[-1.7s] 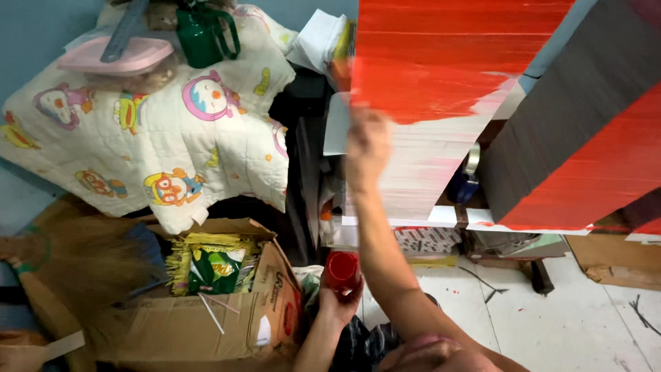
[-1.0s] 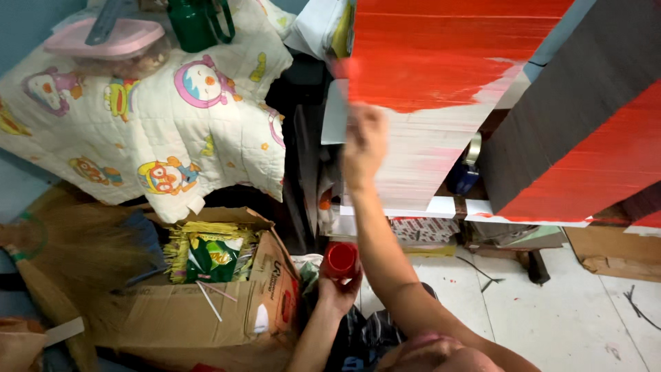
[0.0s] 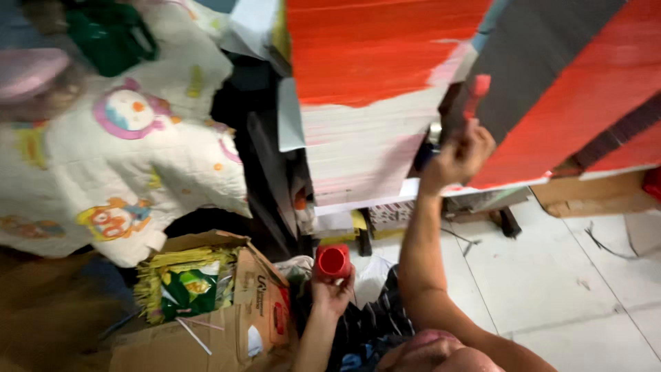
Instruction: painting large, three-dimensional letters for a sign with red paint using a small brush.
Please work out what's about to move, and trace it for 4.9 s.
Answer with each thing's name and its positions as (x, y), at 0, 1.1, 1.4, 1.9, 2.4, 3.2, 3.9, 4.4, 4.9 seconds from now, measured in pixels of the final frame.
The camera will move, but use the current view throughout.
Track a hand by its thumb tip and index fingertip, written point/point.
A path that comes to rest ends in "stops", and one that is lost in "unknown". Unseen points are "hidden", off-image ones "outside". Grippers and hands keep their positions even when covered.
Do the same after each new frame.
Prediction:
red plastic paint bottle: (333, 262) (341, 252) (340, 251) (343, 254) (340, 254) (336, 254) (348, 248) (350, 260) (401, 277)
paint-covered toothbrush: (472, 109) (443, 96) (454, 99) (414, 110) (494, 63) (457, 77) (412, 111) (400, 261) (441, 260)
left hand: (319, 260)/(338, 261) (328, 249)/(346, 250) (322, 247)/(352, 246) (329, 247)/(347, 246) (324, 248)/(349, 244) (323, 250)/(344, 247) (332, 242)/(353, 247) (334, 251)/(352, 255) (385, 267)/(402, 273)
right hand: (452, 132)/(452, 123) (439, 122)/(431, 124) (452, 116)/(451, 113) (437, 116)/(427, 126) (472, 94)/(467, 91) (448, 109)/(441, 112) (422, 135)/(413, 144) (413, 282)/(408, 268) (454, 281)/(445, 267)

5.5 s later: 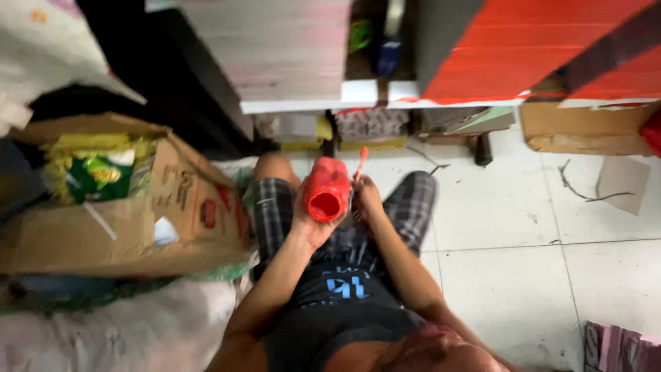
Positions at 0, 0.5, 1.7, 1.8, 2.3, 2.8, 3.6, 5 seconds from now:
red plastic paint bottle: (327, 189) (310, 191) (291, 139) (293, 134) (310, 134) (306, 130) (313, 132) (315, 133)
paint-covered toothbrush: (359, 170) (366, 172) (354, 80) (352, 30) outside outside outside outside
left hand: (310, 173)/(331, 183) (290, 173)/(316, 182) (278, 122)/(297, 140) (280, 115)/(300, 134) (301, 116)/(319, 131) (292, 112)/(316, 131) (300, 115)/(324, 136) (307, 113)/(320, 133)
right hand: (355, 180)/(356, 175) (352, 183)/(359, 180) (347, 106)/(350, 92) (347, 55)/(352, 38) outside outside outside outside

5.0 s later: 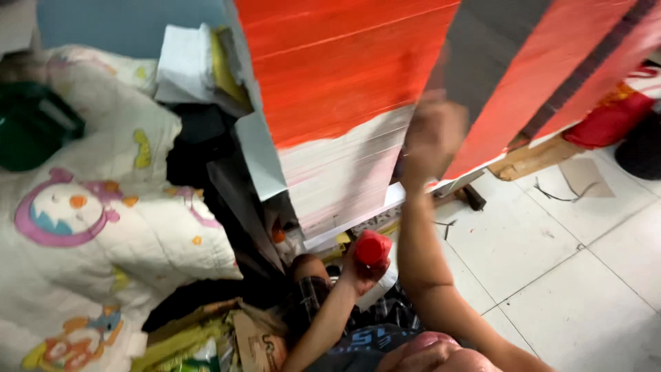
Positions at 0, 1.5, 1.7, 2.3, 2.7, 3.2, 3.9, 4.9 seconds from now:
red plastic paint bottle: (372, 250) (361, 254) (368, 261) (448, 241) (467, 210) (454, 191) (468, 188) (454, 191)
paint-covered toothbrush: (436, 81) (267, 259) (388, 233) (484, 292) (476, 319) (468, 294) (489, 286) (498, 242)
left hand: (360, 237)/(374, 248) (344, 250)/(359, 256) (354, 249)/(369, 257) (434, 222)/(452, 229) (455, 200)/(466, 198) (441, 190)/(438, 166) (456, 182)/(444, 151) (445, 183)/(435, 170)
right hand: (420, 116)/(408, 123) (294, 265)/(281, 253) (396, 248)/(392, 238) (494, 320)/(490, 301) (490, 345)/(490, 329) (478, 315)/(479, 304) (489, 301)/(497, 288) (526, 272)/(505, 244)

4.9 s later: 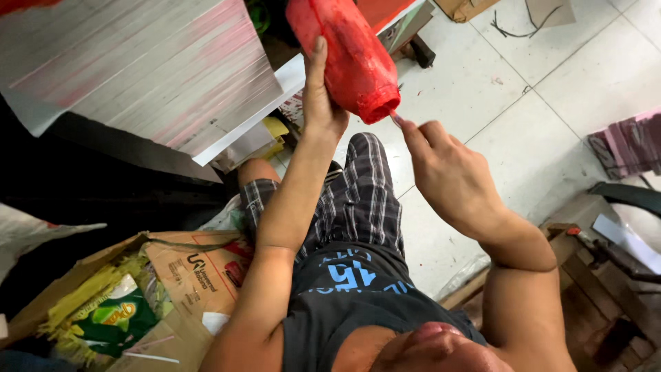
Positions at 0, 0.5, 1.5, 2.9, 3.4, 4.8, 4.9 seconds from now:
red plastic paint bottle: (346, 54) (347, 65) (299, 113) (273, 173) (264, 180) stops
paint-covered toothbrush: (398, 119) (403, 126) (333, 136) (188, 71) outside (124, 53) outside
left hand: (322, 45)/(325, 23) (323, 52)/(327, 39) (266, 111)/(305, 105) (254, 168)/(278, 172) (250, 176)/(268, 177) (247, 168)/(269, 172) (248, 167)/(269, 172)
right hand: (427, 150)/(405, 120) (429, 137)/(416, 127) (352, 152)/(342, 151) (217, 76)/(207, 81) (258, 55)/(263, 46) (187, 79)/(182, 62) (240, 36)/(228, 18)

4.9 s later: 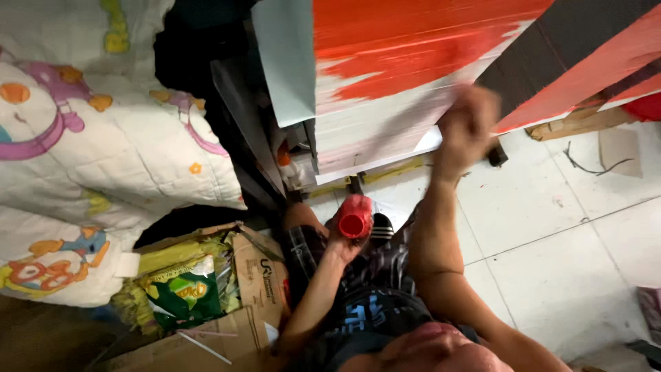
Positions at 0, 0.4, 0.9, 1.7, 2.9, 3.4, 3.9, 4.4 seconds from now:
red plastic paint bottle: (354, 217) (353, 217) (349, 218) (360, 209) (347, 225) (342, 230) (352, 226) (361, 221)
paint-covered toothbrush: (467, 70) (350, 114) (399, 102) (281, 152) (334, 125) (307, 136) (375, 114) (429, 96)
right hand: (447, 110)/(451, 96) (356, 154)/(356, 143) (402, 131)/(398, 121) (318, 165)/(308, 157) (342, 151)/(337, 148) (333, 148)/(323, 142) (393, 140)/(388, 133) (414, 123)/(417, 116)

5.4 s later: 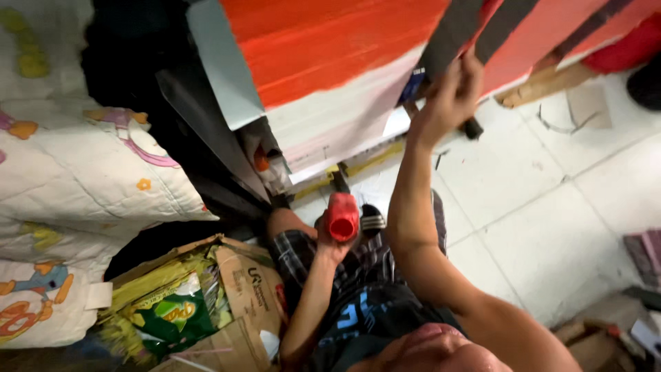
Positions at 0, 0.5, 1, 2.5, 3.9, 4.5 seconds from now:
paint-covered toothbrush: (478, 33) (406, 62) (390, 65) (386, 76) (382, 51) (484, 24)
left hand: (328, 209)/(342, 212) (334, 206)/(350, 212) (328, 198)/(342, 197) (329, 203)/(345, 208) (332, 204)/(347, 208) (339, 208)/(359, 212)
right hand: (438, 69)/(442, 60) (391, 94)/(390, 91) (396, 94)/(395, 89) (396, 98)/(394, 93) (397, 77)/(393, 74) (456, 55)/(444, 61)

